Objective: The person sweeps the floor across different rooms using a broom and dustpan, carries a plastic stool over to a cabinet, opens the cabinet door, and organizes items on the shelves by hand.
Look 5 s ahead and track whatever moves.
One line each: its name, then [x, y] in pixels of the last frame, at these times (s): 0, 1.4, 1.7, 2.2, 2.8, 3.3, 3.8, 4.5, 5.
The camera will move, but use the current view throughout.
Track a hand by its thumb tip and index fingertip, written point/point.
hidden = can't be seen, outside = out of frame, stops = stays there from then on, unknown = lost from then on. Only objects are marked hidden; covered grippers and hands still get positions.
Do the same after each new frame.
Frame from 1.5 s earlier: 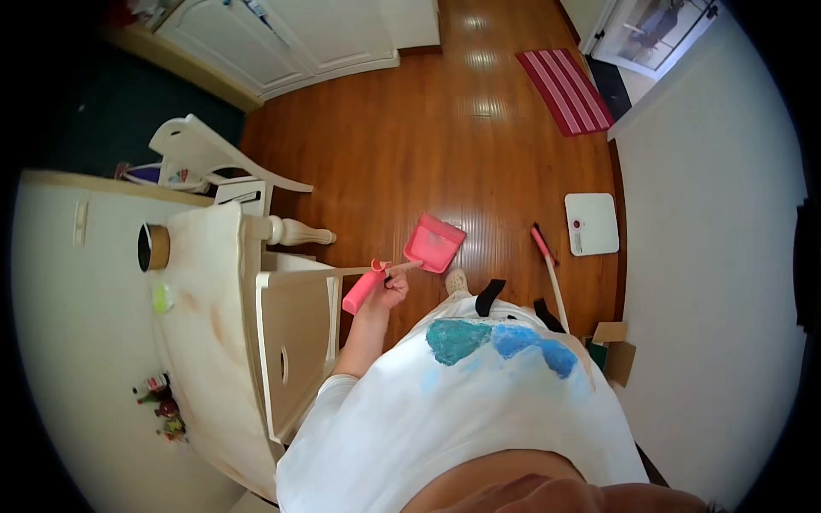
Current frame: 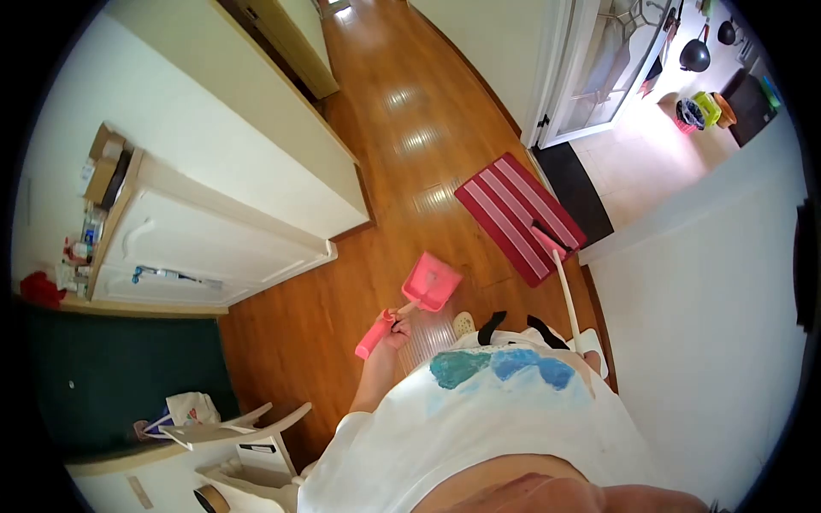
pink long-handled dustpan: [430, 283] [423, 102] [410, 77] [394, 37] [377, 17] [373, 14] outside outside outside
pink broom with black bristles: [561, 271] [497, 97] [486, 80] [470, 39] [443, 17] [426, 19] outside outside [418, 8]
left hand: [394, 310]/[396, 313] [385, 115]/[384, 119] [374, 93]/[377, 94] [360, 46]/[367, 48] [348, 23]/[349, 23] [354, 21]/[359, 21] outside outside outside
right hand: [578, 354]/[579, 365] [532, 123]/[533, 123] [514, 102]/[513, 101] [489, 49]/[489, 51] [462, 23]/[464, 24] [441, 22]/[442, 24] outside outside [431, 9]/[433, 10]

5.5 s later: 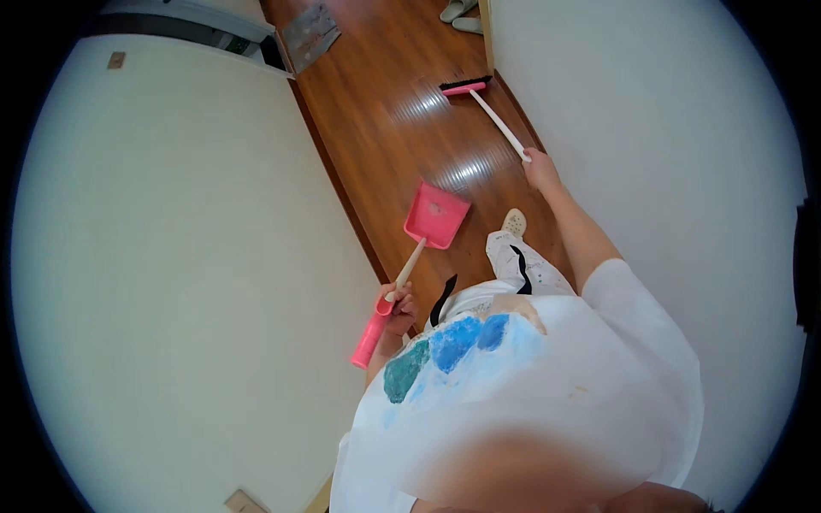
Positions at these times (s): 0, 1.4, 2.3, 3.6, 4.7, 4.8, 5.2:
pink long-handled dustpan: [435, 218] [393, 335] [404, 341] [377, 336] [369, 304] [392, 309] [437, 359]
pink broom with black bristles: [496, 119] [482, 366] [442, 377] [459, 369] [474, 371] [470, 382] [469, 408]
left hand: [392, 284]/[405, 284] [350, 341]/[345, 346] [359, 320]/[352, 329] [327, 329]/[324, 334] [349, 312]/[345, 318] [357, 316]/[353, 321] [379, 334]/[375, 337]
right hand: [526, 162]/[528, 153] [464, 424]/[475, 415] [442, 442]/[444, 434] [453, 413]/[454, 408] [455, 429]/[463, 425] [448, 431]/[457, 427] [432, 439]/[443, 435]

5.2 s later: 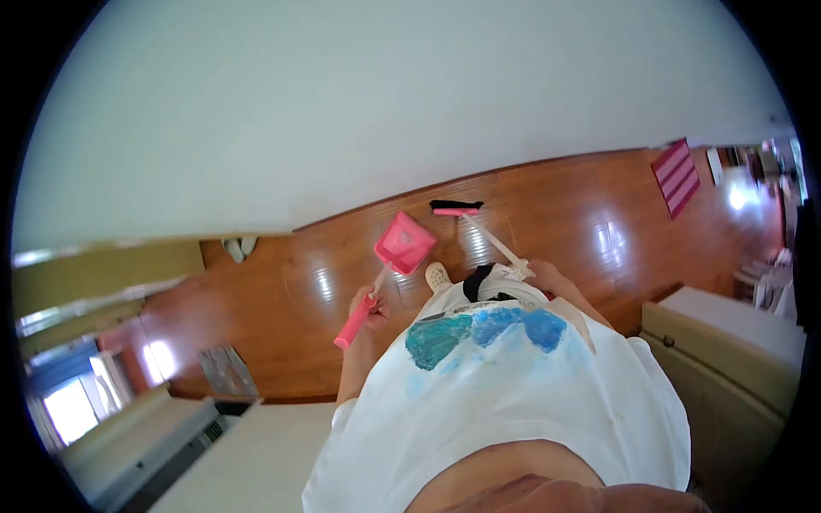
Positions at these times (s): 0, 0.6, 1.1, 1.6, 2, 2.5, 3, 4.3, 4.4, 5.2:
pink long-handled dustpan: [404, 245] [532, 191] [548, 71] [682, 13] [698, 30] [683, 22] [632, 82] [545, 3] outside outside
pink broom with black bristles: [489, 236] [593, 236] [600, 191] [712, 172] [699, 218] [701, 200] [650, 224] [600, 57] [601, 41] outside
left hand: [371, 287]/[374, 291] [482, 195]/[483, 205] [488, 49]/[495, 55] outside outside outside [576, 59]/[573, 63] [503, 5]/[510, 11] outside outside
right hand: [525, 279]/[528, 270] [593, 280]/[590, 279] [588, 210]/[586, 215] [724, 205]/[721, 216] [701, 271]/[694, 283] [685, 252]/[678, 264] [630, 283]/[623, 291] [641, 113]/[642, 118] [643, 91]/[644, 100] [570, 7]/[568, 11]

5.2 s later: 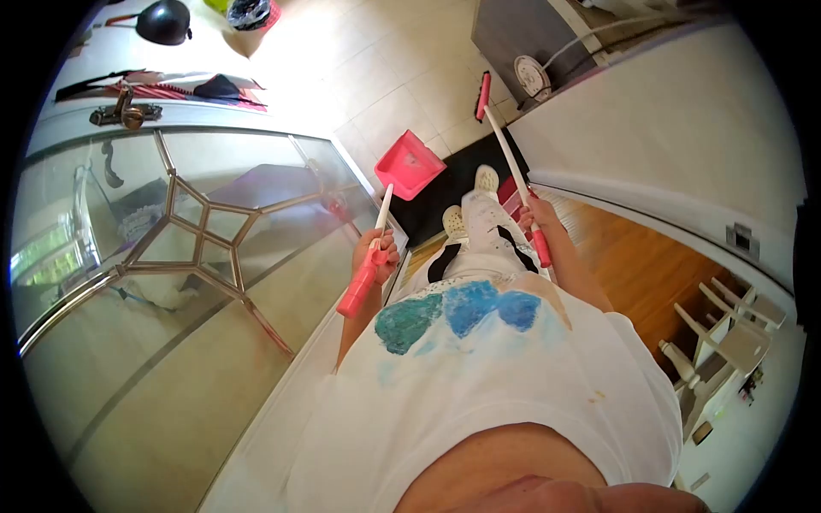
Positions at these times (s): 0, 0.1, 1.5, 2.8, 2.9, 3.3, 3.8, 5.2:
pink long-handled dustpan: [408, 167] [398, 162] [383, 69] [325, 15] [319, 9] outside outside outside
pink broom with black bristles: [504, 146] [506, 141] [483, 68] outside outside outside outside outside
left hand: [380, 229]/[391, 232] [371, 228]/[383, 228] [347, 96]/[351, 98] [287, 40]/[303, 43] [282, 32]/[297, 37] [260, 12]/[272, 12] outside outside
right hand: [526, 197]/[521, 203] [532, 192]/[527, 199] [509, 97]/[505, 95] outside outside outside outside outside

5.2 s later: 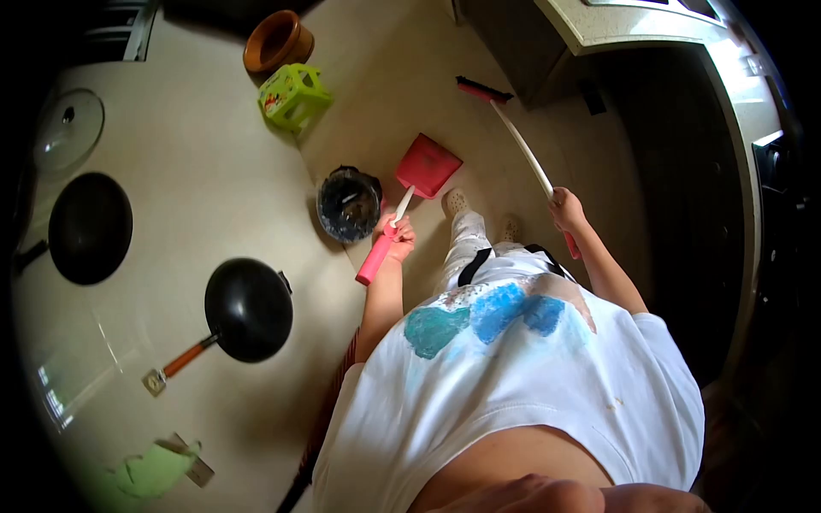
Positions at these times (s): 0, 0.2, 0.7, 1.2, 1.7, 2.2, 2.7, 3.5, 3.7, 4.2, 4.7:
pink long-handled dustpan: [426, 168] [426, 137] [425, 128] [437, 128] [442, 129] [429, 150] [417, 167] [427, 203] [427, 225] [360, 265] [301, 332]
pink broom with black bristles: [521, 144] [511, 123] [494, 159] [507, 136] [527, 130] [516, 141] [492, 180] [535, 131] [534, 136] [507, 175] [415, 230]
left hand: [391, 210]/[400, 216] [402, 159]/[403, 167] [403, 138]/[400, 146] [400, 143]/[397, 154] [399, 146]/[397, 155] [386, 188]/[396, 193] [373, 203]/[381, 207] [405, 301]/[424, 291] [419, 317]/[432, 312] [406, 384]/[414, 373] [374, 394]/[377, 383]
right hand: [551, 201]/[553, 190] [528, 166]/[531, 162] [540, 222]/[538, 215] [549, 183]/[544, 181] [551, 179]/[547, 178] [561, 190]/[557, 185] [563, 218]/[558, 211] [577, 178]/[573, 170] [579, 191]/[583, 197] [570, 233]/[579, 241] [546, 280]/[548, 272]

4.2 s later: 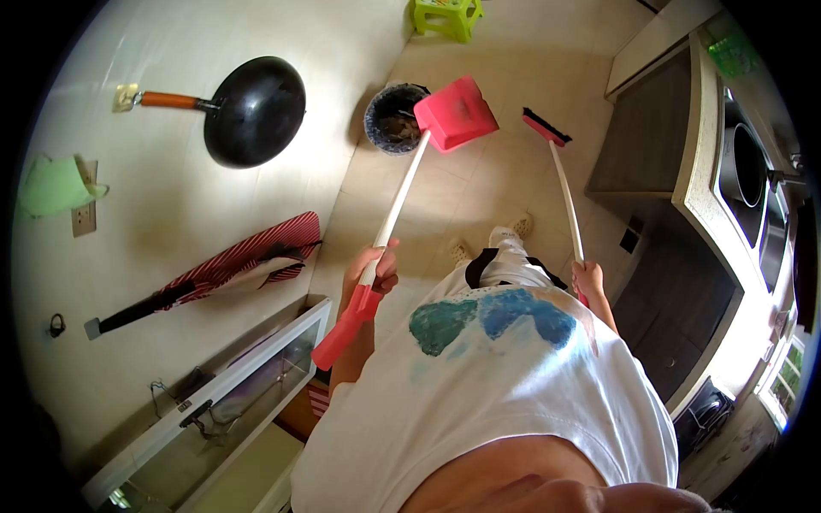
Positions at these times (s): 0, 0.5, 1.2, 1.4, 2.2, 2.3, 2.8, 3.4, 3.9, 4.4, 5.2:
pink long-handled dustpan: [454, 115] [354, 113] [340, 123] [346, 117] [357, 105] [359, 105] [343, 92] [341, 95] [347, 118] [325, 114] [315, 137]
pink broom with black bristles: [564, 185] [487, 149] [436, 169] [429, 154] [435, 163] [429, 159] [437, 167] [436, 181] [426, 174] [458, 189] [427, 193]
left hand: [377, 250]/[396, 244] [337, 237]/[349, 228] [349, 240]/[352, 233] [368, 241]/[364, 235] [383, 256]/[376, 248] [383, 257]/[376, 249] [372, 259]/[366, 249] [370, 269]/[364, 259] [373, 277]/[370, 268] [362, 277]/[358, 265] [356, 282]/[353, 276]
right hand: [574, 262]/[577, 273] [546, 269]/[549, 266] [509, 246]/[506, 225] [499, 239]/[498, 217] [501, 238]/[498, 216] [497, 241]/[495, 217] [502, 248]/[501, 228] [497, 253]/[497, 231] [493, 269]/[497, 242] [527, 275]/[512, 276] [501, 254]/[500, 275]

